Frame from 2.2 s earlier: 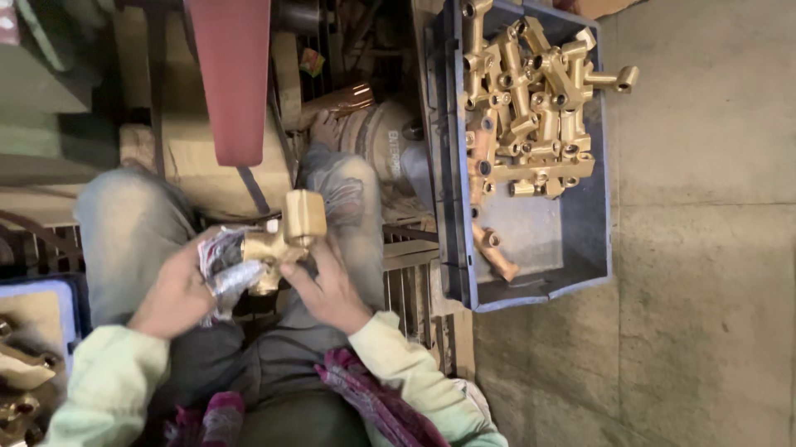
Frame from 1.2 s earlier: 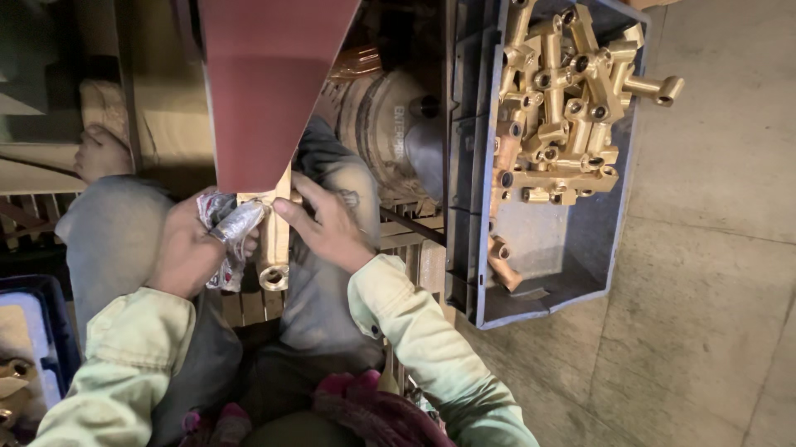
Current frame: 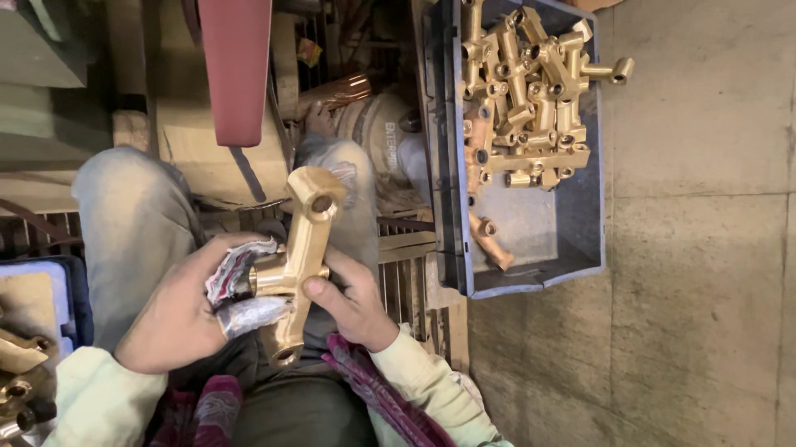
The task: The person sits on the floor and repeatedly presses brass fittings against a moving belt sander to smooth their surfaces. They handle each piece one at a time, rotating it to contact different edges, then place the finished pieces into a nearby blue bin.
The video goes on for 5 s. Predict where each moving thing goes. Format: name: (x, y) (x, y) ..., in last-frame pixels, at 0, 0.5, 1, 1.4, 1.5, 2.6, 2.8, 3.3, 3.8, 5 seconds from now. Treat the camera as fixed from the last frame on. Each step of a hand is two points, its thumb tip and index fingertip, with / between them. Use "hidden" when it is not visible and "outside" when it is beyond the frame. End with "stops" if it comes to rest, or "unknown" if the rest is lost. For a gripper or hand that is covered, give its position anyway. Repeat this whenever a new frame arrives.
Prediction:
brass faucet fitting: (302, 263) (282, 209) (276, 166) (272, 160) (273, 161) (276, 146) (275, 144) (273, 151) (267, 156) (290, 169)
crumpled patterned rag: (234, 271) (224, 221) (219, 191) (225, 185) stops
left hand: (272, 304)/(263, 243) (254, 225)/(259, 199) (247, 180)/(248, 170) (248, 171)/(250, 164) (248, 170)/(250, 161) (247, 174)/(249, 170) (246, 172)/(251, 166) (246, 162)/(252, 172) (240, 166)/(247, 171) (246, 195)/(247, 173)
right hand: (310, 281)/(298, 252) (287, 226)/(286, 190) (292, 176)/(281, 140) (285, 178)/(274, 127) (282, 181)/(274, 127) (271, 171)/(279, 144) (271, 158)/(274, 121) (271, 125)/(266, 111) (268, 141)/(265, 116) (281, 198)/(287, 158)

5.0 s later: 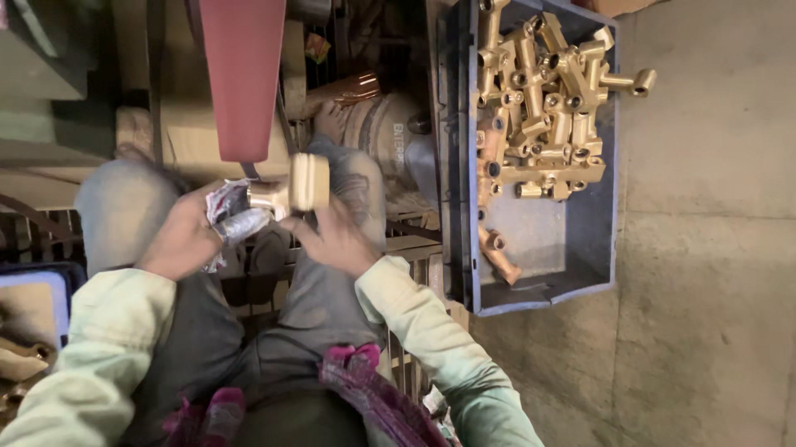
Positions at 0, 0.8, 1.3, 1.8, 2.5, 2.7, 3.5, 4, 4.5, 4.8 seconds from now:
brass faucet fitting: (294, 192) (278, 171) (273, 285) (285, 247) (272, 178) (269, 175) (253, 184) (271, 176) (257, 180) (235, 223)
crumpled patterned rag: (225, 211) (225, 215) (198, 323) (179, 249) (173, 180) (170, 173) (172, 220) (179, 166) (164, 204) (113, 240)
left hand: (247, 219)/(249, 196) (244, 198)/(251, 191) (259, 341)/(227, 286) (191, 280)/(205, 226) (189, 199)/(198, 153) (199, 198)/(201, 150) (190, 203)/(190, 165) (208, 199)/(205, 146) (197, 185)/(191, 160) (155, 265)/(157, 212)
right hand: (283, 222)/(291, 181) (274, 185)/(281, 152) (279, 301)/(281, 273) (336, 259)/(350, 223) (316, 193)/(338, 161) (313, 190)/(335, 156) (302, 187)/(324, 168) (313, 192)/(334, 160) (306, 182)/(325, 162) (312, 205)/(306, 188)

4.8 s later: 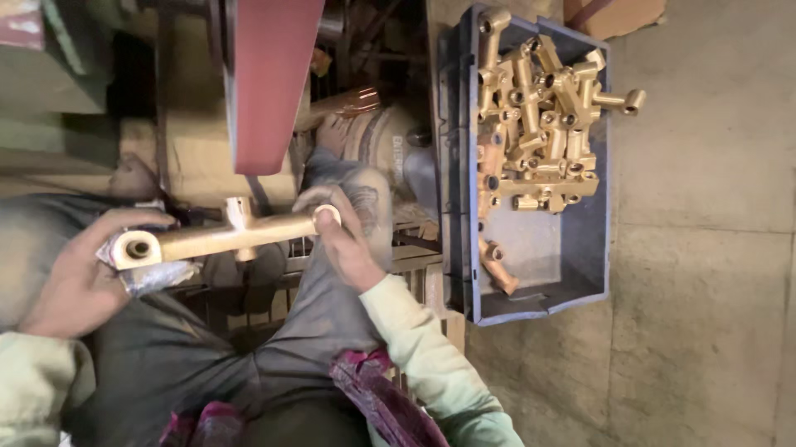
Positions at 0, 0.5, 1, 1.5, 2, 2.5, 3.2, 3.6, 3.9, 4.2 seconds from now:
brass faucet fitting: (236, 233) (218, 192) (225, 191) (234, 193) (225, 191) (229, 195) (285, 285) (285, 266) (286, 217) (287, 195)
crumpled patterned rag: (114, 251) (111, 186) (117, 198) (137, 225) (117, 197) (147, 246) (193, 265) (187, 300) (188, 212) (196, 191)
left hand: (155, 275)/(159, 222) (123, 221)/(137, 173) (145, 216)/(147, 164) (150, 212)/(153, 172) (152, 224)/(155, 173) (159, 207)/(158, 175) (201, 313)/(202, 239) (220, 289)/(219, 247) (201, 241)/(207, 192) (207, 217)/(207, 170)
right hand: (312, 216)/(306, 199) (304, 175)/(296, 171) (303, 158)/(295, 163) (300, 164)/(290, 165) (303, 159)/(297, 163) (293, 158)/(284, 161) (314, 340)/(307, 270) (338, 292)/(336, 238) (339, 234)/(352, 205) (336, 208)/(348, 180)

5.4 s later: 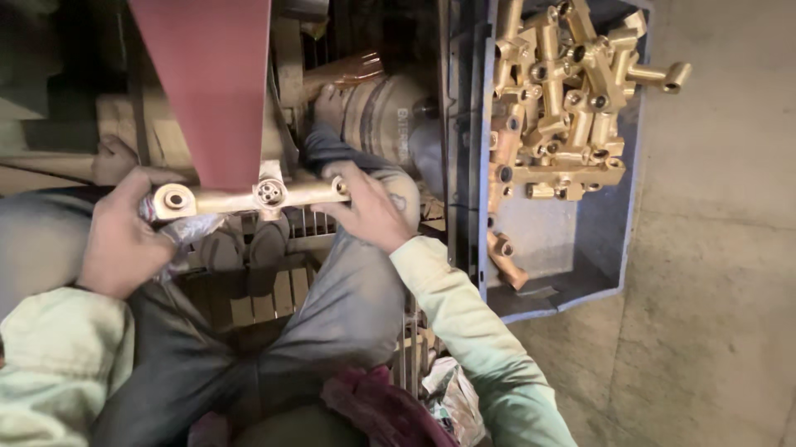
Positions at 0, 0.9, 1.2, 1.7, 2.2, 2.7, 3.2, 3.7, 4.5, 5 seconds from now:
brass faucet fitting: (261, 196) (204, 207) (205, 196) (205, 190) (183, 216) hidden hidden hidden hidden hidden
brass faucet fitting: (567, 175) (567, 175) (567, 175) (567, 175) (567, 175) (567, 175) (567, 175) (564, 172) (497, 337) (284, 399)
crumpled patterned rag: (172, 236) (98, 198) (118, 238) (107, 252) (91, 233) hidden hidden hidden (274, 301) (234, 356)
left hand: (175, 228)/(178, 188) (118, 229)/(123, 181) (119, 230)/(125, 174) (126, 216)/(122, 176) (111, 240)/(73, 181) (300, 128)/(317, 114) (411, 40)/(420, 51) (407, 141)/(396, 99) (293, 301)/(297, 264) (239, 382)/(248, 333)
right hand: (318, 211)/(330, 175) (281, 214)/(290, 177) (269, 211)/(288, 179) (265, 198)/(281, 177) (287, 227)/(289, 196) (334, 321)/(343, 305) (555, 198)/(579, 196) (563, 163)/(599, 181) (514, 324)/(468, 279) (273, 363)/(303, 321)

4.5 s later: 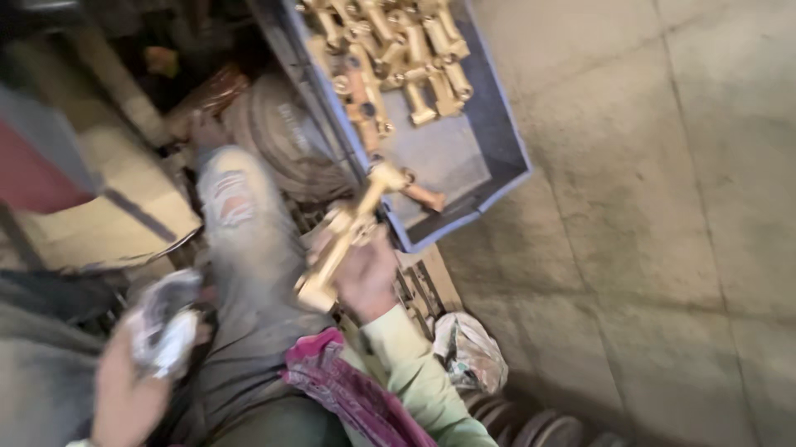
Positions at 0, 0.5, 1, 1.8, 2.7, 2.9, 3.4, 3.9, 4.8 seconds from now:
brass faucet fitting: (350, 233) (164, 370) (140, 294) (133, 228) (124, 234) (150, 270) (125, 315) (125, 233) (107, 261)
crumpled patterned rag: (168, 310) (122, 366) (92, 317) (107, 277) (94, 272) (105, 299) (13, 357) (82, 286) (75, 317)
left hand: (187, 303)/(180, 270) (134, 385)/(133, 341) (125, 322)/(110, 286) (117, 260)/(120, 241) (106, 246)/(109, 237) (116, 310)/(100, 274) (44, 369)/(44, 323) (26, 257)/(54, 239) (32, 295)/(44, 273)
right hand: (386, 227)/(335, 209) (167, 356)/(164, 299) (158, 296)/(132, 252) (151, 239)/(121, 189) (134, 256)/(114, 194) (166, 268)/(126, 230) (206, 334)/(179, 263) (196, 215)/(197, 212) (182, 233)/(188, 217)

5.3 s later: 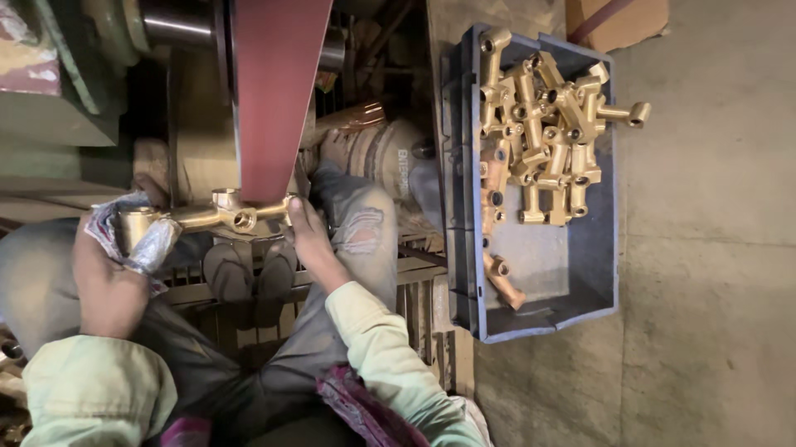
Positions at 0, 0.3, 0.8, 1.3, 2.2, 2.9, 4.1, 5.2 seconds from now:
brass faucet fitting: (221, 216) (219, 210) (252, 288) (293, 334) (282, 210) (232, 244) (215, 224) (289, 252)
crumpled patterned rag: (116, 230) (135, 212) (224, 334) (197, 342) (230, 245) (174, 285) (148, 258) (237, 261)
left hand: (170, 231)/(138, 205) (198, 227)/(152, 210) (266, 335)/(228, 299) (208, 322)/(211, 290) (207, 208)/(219, 199) (143, 254)/(155, 239) (191, 248)/(153, 238) (263, 257)/(264, 238)
right hand: (294, 199)/(279, 196) (283, 196)/(269, 194) (292, 252)/(263, 252) (348, 292)/(288, 297) (335, 211)/(340, 201) (316, 247)/(308, 222) (266, 203)/(244, 207) (287, 277)/(301, 209)

